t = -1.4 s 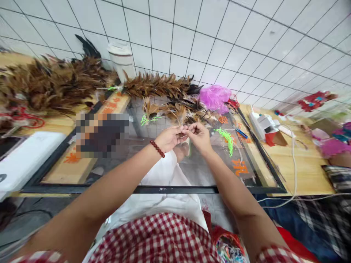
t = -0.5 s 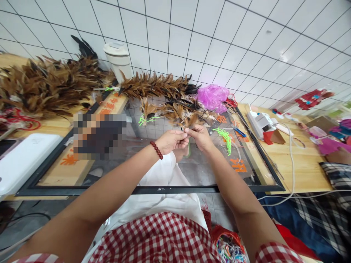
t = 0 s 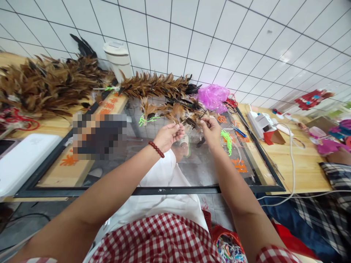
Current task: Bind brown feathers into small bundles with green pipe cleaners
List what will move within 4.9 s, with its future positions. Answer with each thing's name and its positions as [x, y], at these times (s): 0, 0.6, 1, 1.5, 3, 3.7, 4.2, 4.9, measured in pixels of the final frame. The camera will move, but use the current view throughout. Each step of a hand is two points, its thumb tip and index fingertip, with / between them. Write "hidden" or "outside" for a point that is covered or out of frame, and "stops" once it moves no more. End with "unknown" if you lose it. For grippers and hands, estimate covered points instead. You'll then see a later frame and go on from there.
left hand: [180, 126]/[182, 126] [180, 126]/[181, 126] [186, 132]/[186, 134] [182, 128]/[183, 128] [186, 132]/[185, 135] [175, 124]/[177, 124] [182, 131]/[184, 133] [181, 127]/[181, 129]
right hand: [201, 121]/[200, 120] [199, 121]/[202, 124] [184, 131]/[189, 131] [199, 131]/[203, 131] [189, 126]/[192, 123] [186, 137]/[185, 138] [187, 134]/[185, 136] [202, 129]/[202, 129]

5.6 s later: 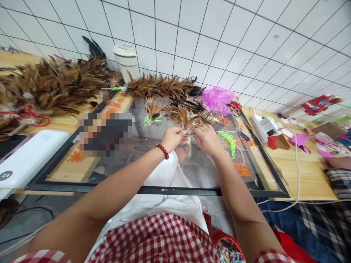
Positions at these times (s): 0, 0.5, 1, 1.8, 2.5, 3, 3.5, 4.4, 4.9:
left hand: [188, 132]/[188, 135] [188, 132]/[188, 135] [182, 125]/[183, 127] [186, 133]/[188, 135] [185, 127]/[184, 131] [192, 133]/[191, 136] [194, 134]/[196, 138] [181, 123]/[182, 124] [182, 123]/[182, 124]
right hand: [193, 135]/[191, 136] [200, 131]/[197, 132] [200, 133]/[198, 130] [194, 135]/[192, 135] [191, 129]/[192, 129] [189, 130]/[193, 132] [192, 129]/[195, 135] [204, 126]/[203, 121] [204, 126]/[204, 127]

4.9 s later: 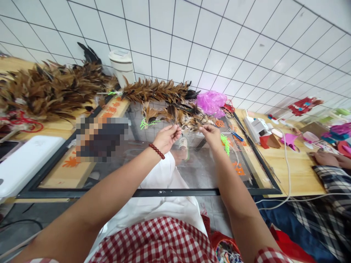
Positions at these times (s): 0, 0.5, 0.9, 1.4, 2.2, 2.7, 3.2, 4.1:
left hand: [178, 126]/[178, 126] [183, 130]/[184, 133] [185, 135]/[185, 138] [177, 128]/[180, 129] [177, 126]/[178, 127] [182, 130]/[183, 132] [182, 128]/[182, 131] [179, 128]/[181, 130]
right hand: [200, 128]/[200, 129] [188, 130]/[189, 132] [193, 128]/[192, 128] [193, 131]/[190, 129] [200, 133]/[195, 133] [193, 128]/[194, 130] [191, 134]/[188, 134] [195, 131]/[193, 130]

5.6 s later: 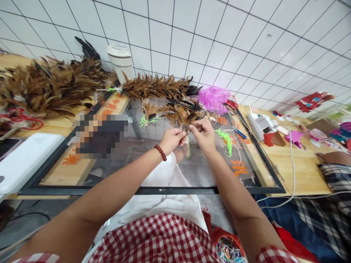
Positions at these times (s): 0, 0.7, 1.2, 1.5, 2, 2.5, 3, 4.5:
small bundle of brown feathers: [183, 118] [180, 117] [179, 115] [181, 114] [176, 114] [178, 115] [181, 117] [186, 121]
left hand: [186, 133]/[187, 137] [183, 129]/[182, 135] [182, 125]/[182, 128] [184, 126]/[184, 129] [178, 122]/[177, 124] [183, 125]/[181, 126] [184, 128]/[182, 130] [191, 136]/[190, 140]
right hand: [190, 126]/[192, 126] [187, 131]/[189, 134] [200, 120]/[199, 125] [192, 125]/[194, 131] [200, 119]/[201, 127] [184, 128]/[184, 131] [182, 131]/[186, 125] [189, 132]/[188, 137]

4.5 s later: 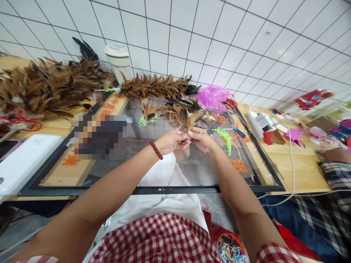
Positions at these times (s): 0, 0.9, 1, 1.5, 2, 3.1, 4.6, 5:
small bundle of brown feathers: [185, 121] [178, 115] [182, 117] [159, 107] [173, 113] [164, 111] [166, 110] [177, 114]
left hand: [190, 136]/[189, 139] [182, 124]/[183, 127] [184, 126]/[185, 130] [164, 114]/[166, 118] [173, 121]/[176, 124] [170, 119]/[171, 121] [173, 118]/[172, 123] [177, 123]/[177, 126]
right hand: [188, 132]/[188, 136] [181, 133]/[186, 120] [181, 133]/[185, 121] [177, 128]/[176, 129] [182, 123]/[184, 125] [187, 121]/[189, 125] [186, 124]/[186, 124] [179, 124]/[183, 129]

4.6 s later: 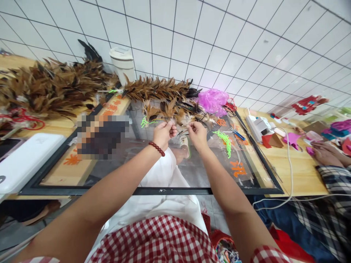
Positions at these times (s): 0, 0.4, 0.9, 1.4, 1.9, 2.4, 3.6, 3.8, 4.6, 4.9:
small bundle of brown feathers: [168, 113] [179, 116] [179, 117] [182, 119] [175, 117] [173, 116] [184, 120] [181, 120] [182, 134] [173, 132]
left hand: [175, 120]/[174, 125] [179, 125]/[178, 128] [184, 128]/[181, 133] [183, 129]/[183, 133] [180, 128]/[179, 128] [179, 126]/[180, 127] [186, 133]/[185, 137] [182, 131]/[181, 134] [182, 126]/[180, 130] [177, 120]/[178, 124]
right hand: [187, 126]/[187, 127] [181, 126]/[184, 131] [182, 127]/[186, 131] [182, 127]/[191, 133] [181, 128]/[184, 125] [177, 135]/[182, 120] [185, 125]/[186, 130] [189, 126]/[188, 118] [177, 128]/[178, 138] [176, 129]/[178, 130]

